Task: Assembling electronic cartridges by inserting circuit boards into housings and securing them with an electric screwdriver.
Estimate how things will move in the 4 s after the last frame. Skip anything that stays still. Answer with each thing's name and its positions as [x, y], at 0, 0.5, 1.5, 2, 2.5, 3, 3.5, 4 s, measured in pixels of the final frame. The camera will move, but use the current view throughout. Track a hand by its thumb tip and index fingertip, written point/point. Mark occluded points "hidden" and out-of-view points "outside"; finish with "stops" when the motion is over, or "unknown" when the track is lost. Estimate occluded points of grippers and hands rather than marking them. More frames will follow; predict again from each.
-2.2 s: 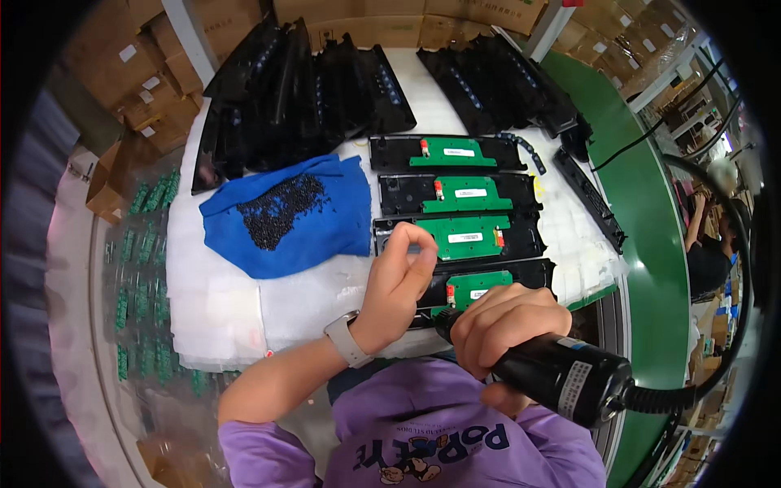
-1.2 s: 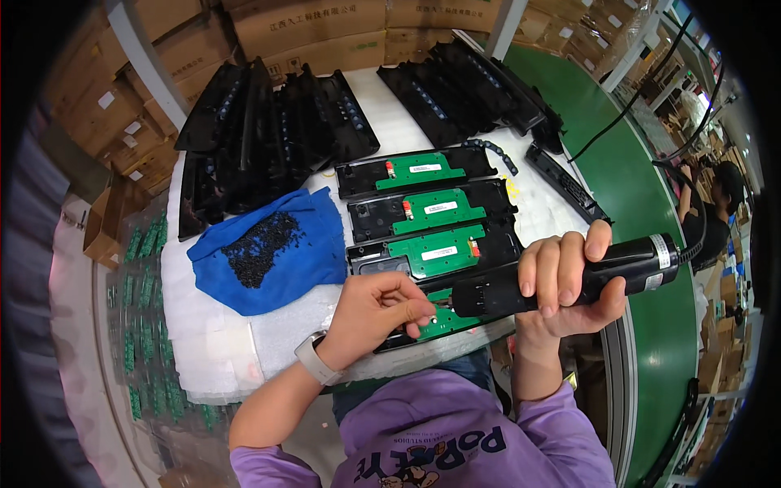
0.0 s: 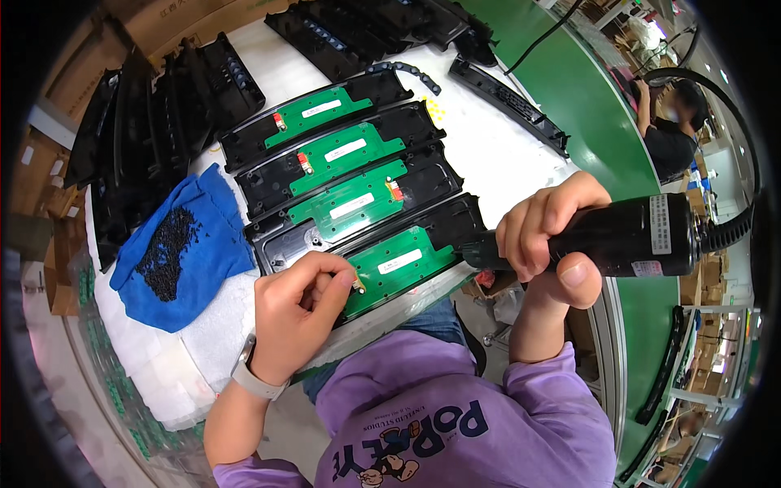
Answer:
black electric screwdriver: [583, 240] [586, 253] [514, 126] stops
black housing with fitted circuit board: [393, 265] [393, 265] [381, 271] [340, 215] [355, 206] [355, 206] [355, 206] [363, 234]
black housing with fitted circuit board: [312, 115] [312, 115] [312, 115] [312, 115] [306, 117] [316, 124] [341, 157] [360, 202]
left hand: [345, 275]/[345, 276] [349, 272]/[346, 273] [222, 283]/[197, 236] [232, 279]/[219, 245] [397, 303]/[404, 272] [406, 260]/[427, 246] [411, 264]/[426, 250] [403, 265]/[419, 244]
right hand: [574, 273]/[559, 212] [556, 305]/[549, 237] [442, 276]/[410, 246] [399, 172]/[386, 154] [342, 125]/[324, 79] [348, 133]/[357, 99] [361, 175]/[357, 138] [382, 212]/[368, 176]

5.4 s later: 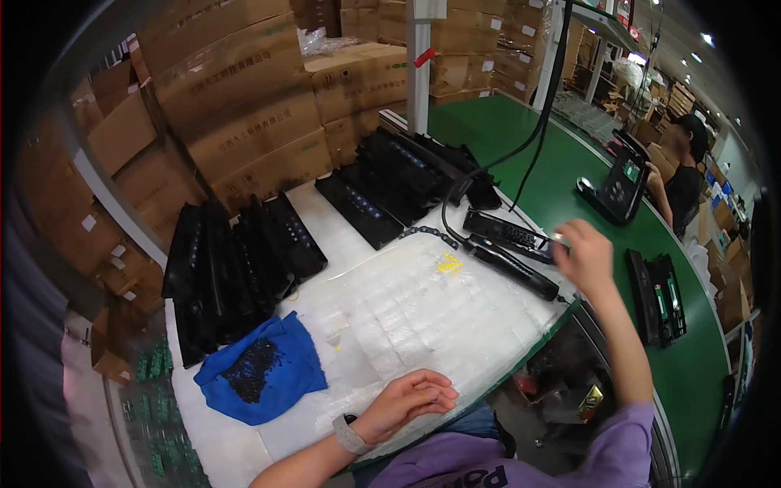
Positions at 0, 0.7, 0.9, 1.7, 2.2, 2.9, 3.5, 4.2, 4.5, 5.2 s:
black housing with button strip: hidden [406, 164] [371, 181] [426, 348] [436, 369] [435, 380] [437, 391] stops
black housing with button strip: hidden [407, 155] [373, 171] [388, 314] [400, 340] [414, 336] [416, 350] stops
black housing with button strip: [359, 210] [359, 210] [359, 210] [359, 210] [359, 210] [375, 229] [407, 259] [383, 316] stops
black housing with button strip: hidden hidden hidden [299, 233] [299, 233] [299, 233] [299, 233] [299, 233] [299, 233] [339, 256]
left hand: [436, 390]/[449, 385] [441, 391]/[454, 387] [441, 398]/[451, 393] [422, 387]/[418, 354] [440, 405]/[417, 360] [399, 387]/[384, 353] [397, 390]/[383, 362] [391, 379]/[372, 342] [400, 372]/[380, 339] [405, 377]/[382, 344]
right hand: [565, 248]/[565, 234] [406, 181]/[409, 175] [400, 212]/[399, 199] [432, 309]/[425, 288] [410, 282]/[403, 270] [428, 219]/[423, 212] [460, 234]/[453, 227] [412, 268]/[400, 253] [339, 234]/[328, 229] [366, 273]/[358, 265]

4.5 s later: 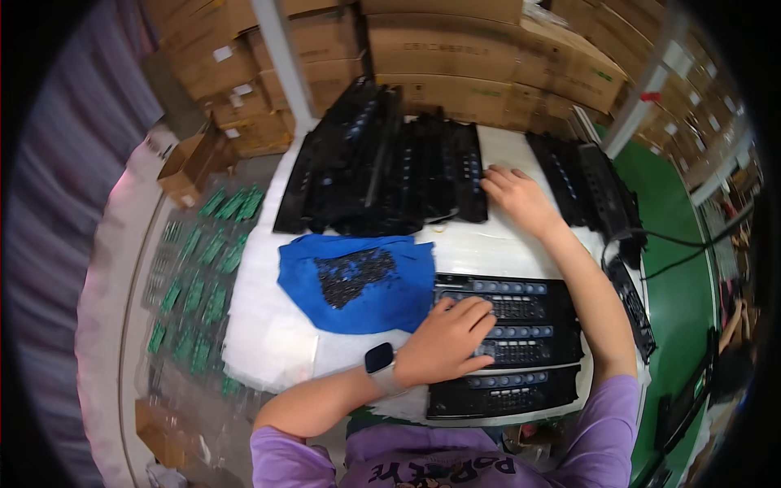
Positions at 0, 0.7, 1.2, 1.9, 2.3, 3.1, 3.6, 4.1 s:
black housing with button strip: [469, 171] [494, 217] [498, 247] stops
left hand: [486, 357]/[490, 318] [486, 364]/[489, 323] [472, 341]/[471, 320] [378, 296]/[371, 288] [379, 337]/[375, 330] [223, 376]/[200, 365] [282, 268]/[273, 253] [251, 312]/[239, 300]
right hand: [500, 195]/[492, 184] [505, 247]/[505, 236] [478, 283]/[477, 281] [592, 452]/[578, 403] [621, 404]/[533, 446] [506, 447]/[512, 400] [328, 450]/[317, 443] [302, 409]/[297, 407]

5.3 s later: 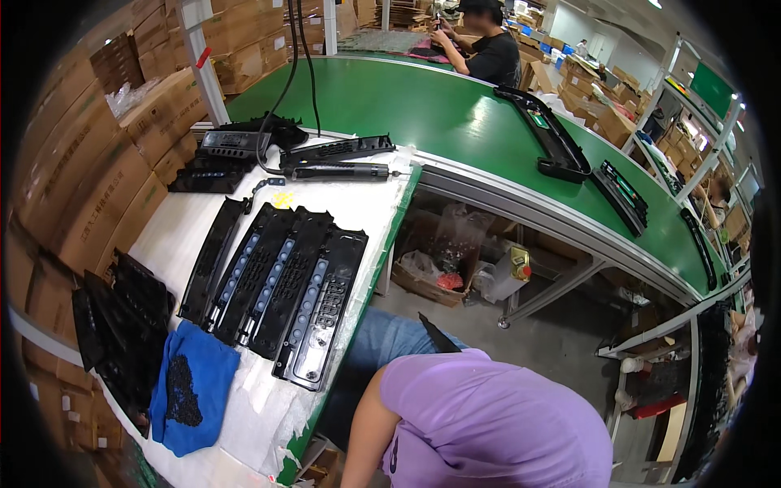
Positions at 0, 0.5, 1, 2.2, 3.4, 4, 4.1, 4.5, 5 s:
right hand: outside outside outside outside outside [350, 477]/[332, 485] [344, 472]/[327, 481] [371, 485]/outside outside

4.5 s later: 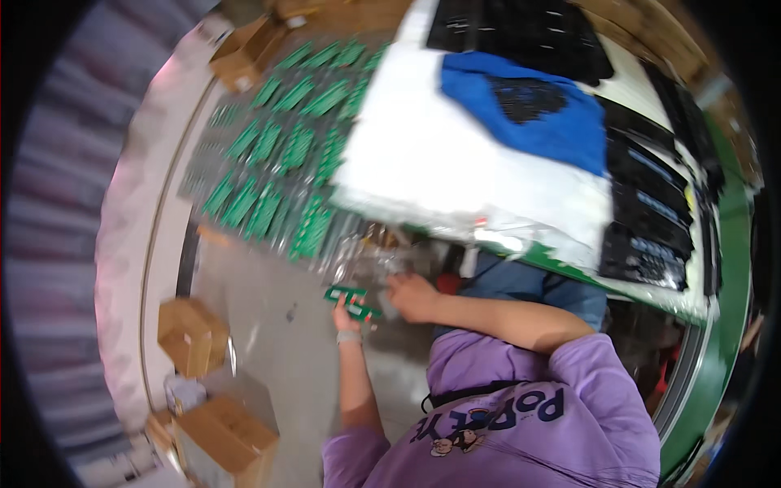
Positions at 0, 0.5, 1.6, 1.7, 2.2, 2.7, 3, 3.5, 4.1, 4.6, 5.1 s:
green circuit board: [353, 303] hidden [713, 249] [710, 241] [703, 144] [683, 123] [686, 131] [646, 130] [638, 140] [650, 147] [650, 147]
green circuit board: hidden hidden [656, 210] [646, 184] [675, 140] [673, 135] [671, 127] [638, 109] [631, 117] [654, 116] [658, 174]
left hand: [341, 293]/[347, 293] [430, 279]/[437, 270] [673, 181]/[669, 197] [662, 149]/[659, 166] [693, 131]/[688, 132] [679, 141]/[684, 120] [678, 136]/[681, 118] [645, 74]/[644, 97] [637, 79]/[638, 110] [662, 93]/[657, 96] [630, 139]/[637, 134]
right hand: [404, 308]/[397, 298] [470, 345]/[461, 329] [712, 279]/[718, 269] [712, 270]/[716, 258] [706, 186]/[710, 159] [688, 143]/[687, 115] [694, 139]/[698, 119] [655, 126]/[648, 116] [650, 145]/[648, 125] [658, 158]/[663, 121] [669, 198]/[671, 187]

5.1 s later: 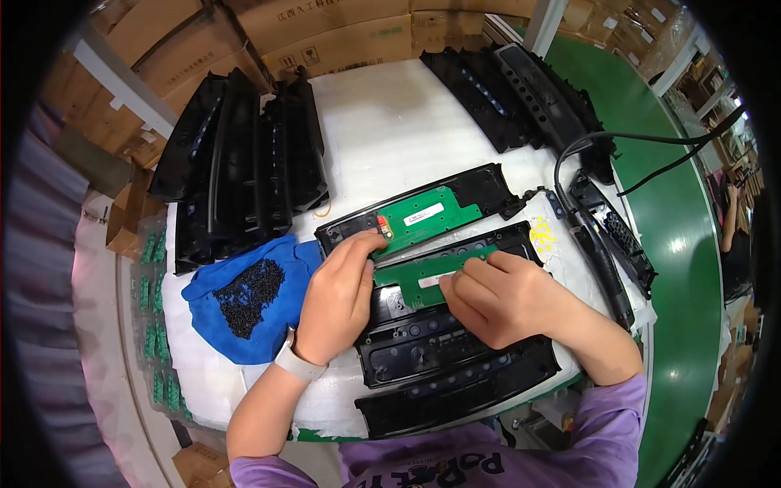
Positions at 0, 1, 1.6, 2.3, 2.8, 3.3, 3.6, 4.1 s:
bunch of green circuit boards: hidden hidden hidden [172, 396] [172, 396] [181, 399] [179, 382] [157, 439]
left hand: [365, 263]/[379, 242] [356, 266]/[378, 256] [362, 266]/[377, 255] [362, 267]/[370, 253] [185, 399]/[182, 399] [192, 397]/[183, 397] [193, 387]/[183, 382] [157, 442]/[152, 431]
right hand: [469, 294]/[461, 282] [458, 287]/[462, 279] [462, 273]/[455, 251] [477, 239]/[469, 192] [483, 204]/[471, 167] [520, 178]/[513, 160] [561, 202]/[553, 180] [459, 451]/[448, 457]

